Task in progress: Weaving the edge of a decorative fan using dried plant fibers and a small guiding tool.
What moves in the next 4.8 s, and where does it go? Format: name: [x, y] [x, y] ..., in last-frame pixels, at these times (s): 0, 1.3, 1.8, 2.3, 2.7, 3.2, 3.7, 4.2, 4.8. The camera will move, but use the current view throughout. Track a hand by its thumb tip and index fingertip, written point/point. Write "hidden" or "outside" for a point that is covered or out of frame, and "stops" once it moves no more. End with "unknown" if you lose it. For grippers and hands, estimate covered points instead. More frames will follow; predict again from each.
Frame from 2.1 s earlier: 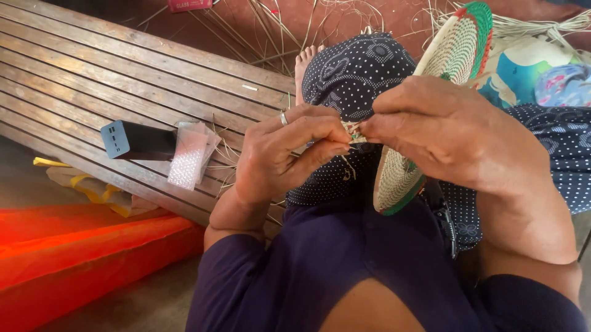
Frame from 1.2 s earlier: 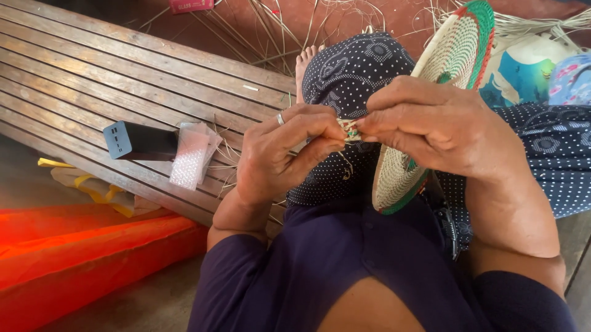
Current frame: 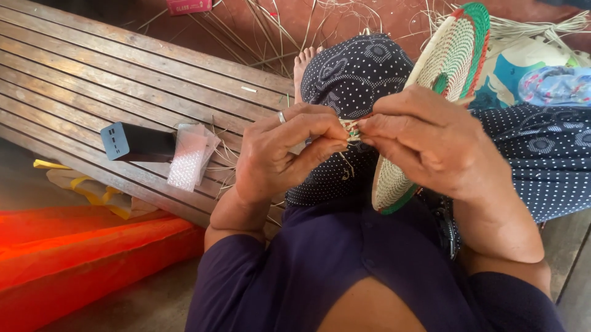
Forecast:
woven fan with green and red trim: [434, 89] [435, 91] [431, 93] [433, 95] [428, 97] [411, 103] [410, 102] [413, 105] [412, 108]
small pointed wooden guiding tool: [464, 101] [405, 142] [392, 163] [413, 154] hidden hidden hidden hidden hidden
left hand: [346, 140]/[343, 134] [351, 147]/[347, 141] [352, 145]/[348, 137] [353, 152]/[360, 127] [348, 162]/[362, 127] [331, 151]/[353, 125] [333, 153]/[367, 132] [338, 149]/[359, 126] [352, 169]/[355, 126]
right hand: [367, 137]/[363, 123] [370, 134]/[381, 120] [364, 137]/[368, 136] [397, 128]/[393, 137] [379, 151]/[393, 138] [384, 142]/[395, 144] [385, 139]/[395, 147] [352, 157]/[373, 145] [354, 163]/[362, 162]

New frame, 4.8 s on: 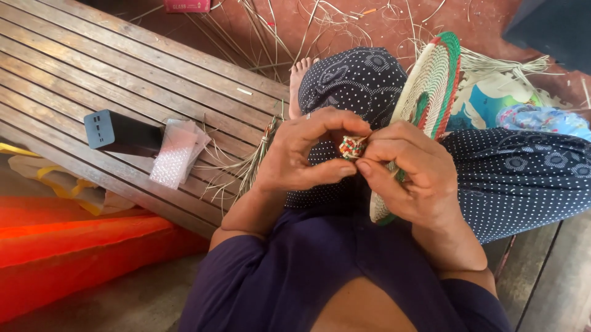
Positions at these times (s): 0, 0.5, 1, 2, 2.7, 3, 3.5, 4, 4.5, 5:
woven fan with green and red trim: [418, 111] [426, 108] [439, 108] [449, 105] [446, 104] [445, 104] stops
left hand: [357, 165]/[363, 125] [355, 152]/[358, 133] [353, 148]/[343, 145] [347, 137]/[356, 125] [345, 136]/[350, 125] [344, 139]/[352, 124] [343, 141]/[351, 126] stops
right hand: [359, 159]/[366, 160] [364, 155]/[368, 158] [354, 192]/[375, 155] [373, 151]/[369, 143] [374, 148]/[371, 137] [374, 149]/[370, 138] [373, 150]/[368, 139] [379, 146]/[366, 142] [369, 149]/[362, 136] [370, 144]/[360, 134]

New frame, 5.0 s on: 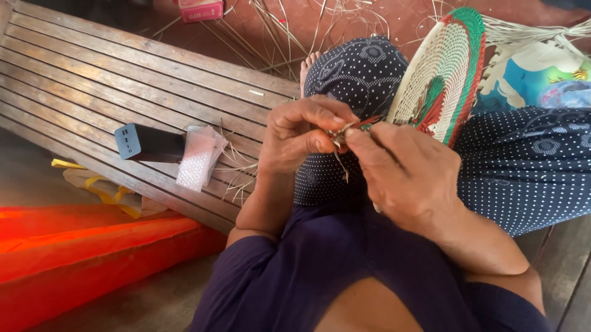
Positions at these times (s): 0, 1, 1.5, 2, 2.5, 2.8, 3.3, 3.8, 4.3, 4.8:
woven fan with green and red trim: [431, 98] [441, 96] [441, 97] [434, 97] [414, 98] [402, 98] [403, 97] [413, 97] [415, 97] [430, 95]
left hand: [329, 146]/[340, 127] [341, 136]/[341, 125] [330, 132]/[341, 124] [342, 148]/[336, 120] [346, 155]/[351, 149] [339, 149]/[352, 160] [349, 149]/[331, 138] [348, 147]/[332, 145] [344, 143]/[336, 143] [334, 140]/[336, 127]
right hand: [361, 143]/[350, 133] [373, 142]/[369, 137] [366, 147]/[362, 139] [368, 143]/[365, 136] [372, 138]/[368, 136] [370, 137]/[359, 140] stops

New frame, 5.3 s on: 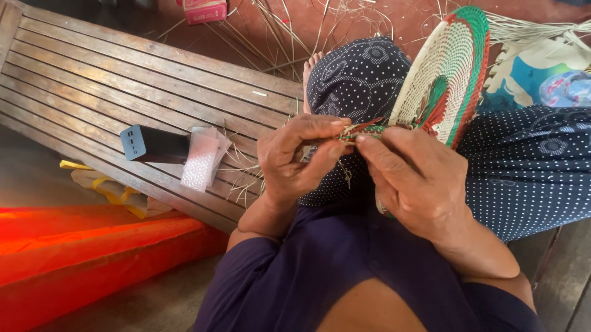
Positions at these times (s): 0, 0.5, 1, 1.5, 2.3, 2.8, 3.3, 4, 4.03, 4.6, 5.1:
left hand: [340, 138]/[338, 128] [334, 132]/[337, 123] [334, 136]/[339, 124] [335, 133]/[338, 123] [331, 134]/[337, 126] [330, 153]/[343, 141] [341, 149]/[338, 142] [342, 151]/[347, 149] [341, 152]/[344, 150] [322, 148]/[327, 148] [328, 150]/[330, 145]
right hand: [368, 151]/[362, 140] [372, 144]/[357, 138] [366, 143]/[362, 135] [364, 141]/[359, 134] [361, 140]/[358, 132] [356, 138]/[364, 142] [353, 171]/[359, 147] [353, 149]/[355, 146] [354, 150]/[355, 147] [349, 145]/[361, 139] [349, 143]/[364, 139]

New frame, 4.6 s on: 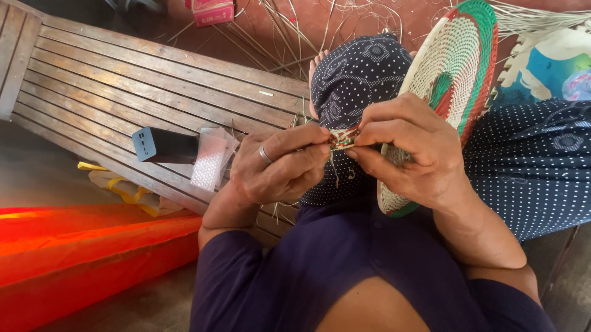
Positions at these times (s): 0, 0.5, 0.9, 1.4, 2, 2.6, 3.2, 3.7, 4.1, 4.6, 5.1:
woven fan with green and red trim: [439, 91] [441, 91] [441, 90] [444, 88] [444, 88] [445, 88] [448, 86] stops
small pointed wooden guiding tool: hidden hidden hidden hidden hidden hidden [378, 162] [378, 163] [378, 162] [379, 161] [365, 171]
left hand: [318, 149]/[323, 149] [325, 151]/[326, 146] [325, 143]/[328, 143] [324, 147]/[328, 139] [323, 149]/[328, 138] [322, 145]/[323, 143] [324, 153]/[325, 137] [323, 148]/[329, 136] [321, 149]/[330, 134] [319, 141]/[328, 128] [321, 131]/[333, 126]
right hand: [347, 145]/[358, 139] [346, 143]/[361, 139] [344, 141]/[363, 140] [344, 141]/[362, 136] [355, 145]/[348, 141] [348, 142]/[340, 141] [343, 136]/[357, 132] [343, 137]/[355, 132] [345, 137]/[355, 133] stops

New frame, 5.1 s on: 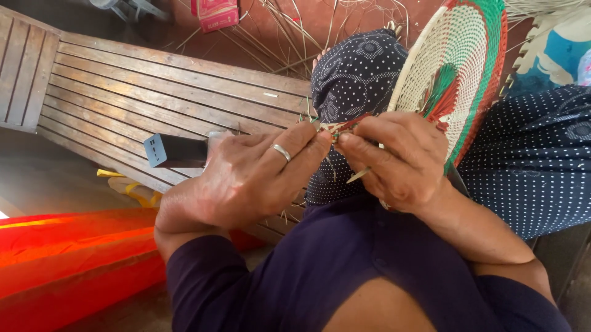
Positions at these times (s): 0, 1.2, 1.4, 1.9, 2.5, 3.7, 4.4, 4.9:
woven fan with green and red trim: [441, 87] [436, 86] [421, 91] [410, 96] [413, 96] [407, 98] [405, 99] [402, 100]
small pointed wooden guiding tool: [360, 174] [379, 181] [384, 176] [402, 174] [394, 189] [392, 192] [394, 191] [404, 179]
left hand: [313, 137]/[324, 131] [338, 150]/[340, 124] [337, 150]/[340, 121] [340, 152]/[343, 121] [333, 149]/[343, 125] [337, 151]/[344, 123] [336, 149]/[345, 122] [337, 156]/[338, 110]
right hand: [343, 147]/[344, 138] [365, 136]/[361, 139] [347, 159]/[366, 134] [356, 153]/[369, 156] [354, 145]/[366, 142] [361, 144]/[368, 150] [356, 150]/[366, 148] [356, 146]/[362, 149]

